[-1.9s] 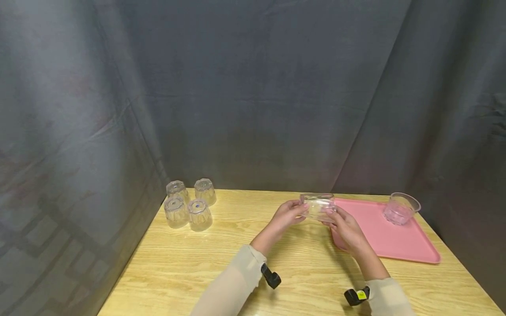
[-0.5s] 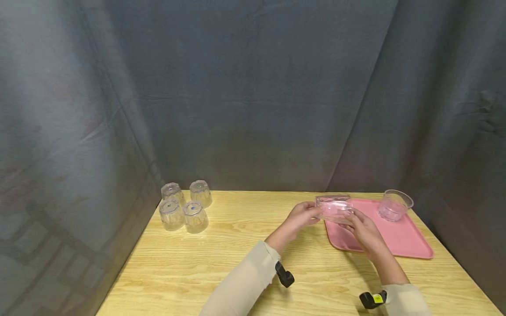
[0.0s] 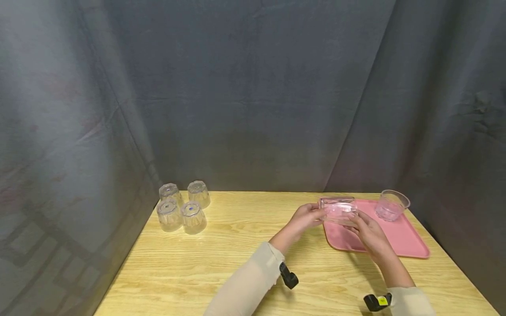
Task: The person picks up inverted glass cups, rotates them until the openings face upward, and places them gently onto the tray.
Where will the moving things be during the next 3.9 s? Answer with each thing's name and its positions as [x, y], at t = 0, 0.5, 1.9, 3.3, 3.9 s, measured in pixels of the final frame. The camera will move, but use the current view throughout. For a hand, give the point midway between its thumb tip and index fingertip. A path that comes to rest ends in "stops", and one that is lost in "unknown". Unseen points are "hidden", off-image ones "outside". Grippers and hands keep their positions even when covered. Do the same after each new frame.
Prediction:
clear glass cup: [338, 211] [344, 211] [363, 216] hidden [393, 221]
left hand: [329, 210] [334, 211] [356, 217] [336, 223] [333, 233]
right hand: [357, 213] [363, 213] [384, 221] unknown

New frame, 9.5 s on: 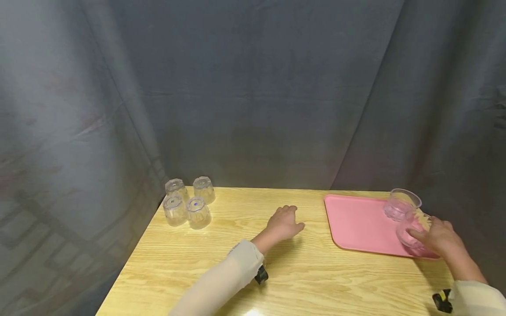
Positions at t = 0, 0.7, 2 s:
left hand: [304, 218] [269, 207] [228, 200]

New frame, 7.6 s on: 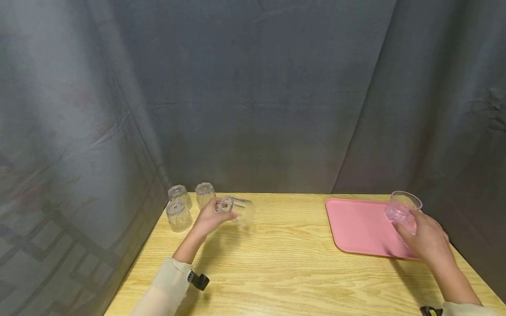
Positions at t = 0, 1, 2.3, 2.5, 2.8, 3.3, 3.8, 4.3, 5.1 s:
clear glass cup: [236, 211] [254, 210] [278, 206] [283, 206] [289, 208] [295, 209] [301, 209] [309, 211] [317, 213]
left hand: [231, 207] [246, 208] [270, 205] [275, 205] [280, 207] [287, 208] [294, 209] [301, 211] [310, 211]
right hand: [410, 216] [372, 219] [333, 217] [331, 217] [326, 216] [320, 215] [322, 214] [327, 214] [334, 214]

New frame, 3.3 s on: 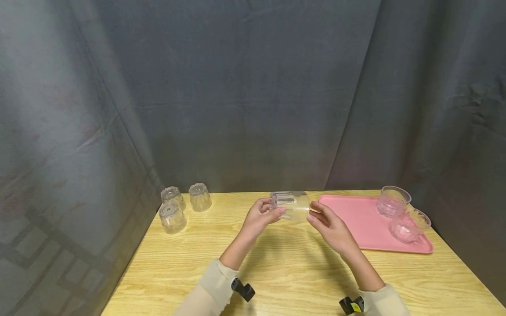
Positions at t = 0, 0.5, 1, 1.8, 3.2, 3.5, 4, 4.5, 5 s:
clear glass cup: [289, 206] [295, 206] [303, 208] [311, 209] [330, 208] [334, 207] [339, 205] [342, 204] [348, 203]
left hand: [281, 206] [288, 206] [295, 208] [304, 207] [323, 208] [328, 207] [332, 207] [334, 207] [342, 207]
right hand: [314, 211] [315, 210] [320, 210] [327, 210] [346, 208] [352, 209] [357, 206] [363, 203] [369, 202]

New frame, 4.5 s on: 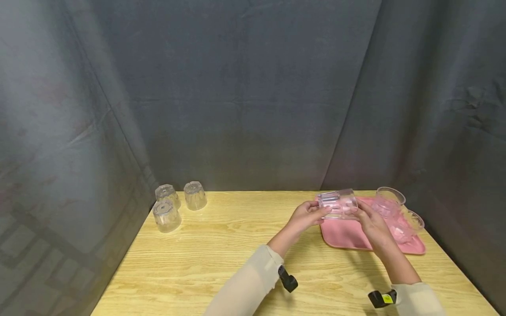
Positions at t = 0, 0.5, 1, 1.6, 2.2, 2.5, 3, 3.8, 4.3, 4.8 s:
clear glass cup: [338, 205] [344, 203] [347, 201] [351, 199] [354, 197] [354, 196] [355, 196] [356, 197] [358, 198] [359, 200]
left hand: [330, 208] [338, 207] [342, 205] [335, 210] [331, 225] [329, 230] stops
right hand: [359, 204] [365, 202] [369, 200] [373, 196] stops

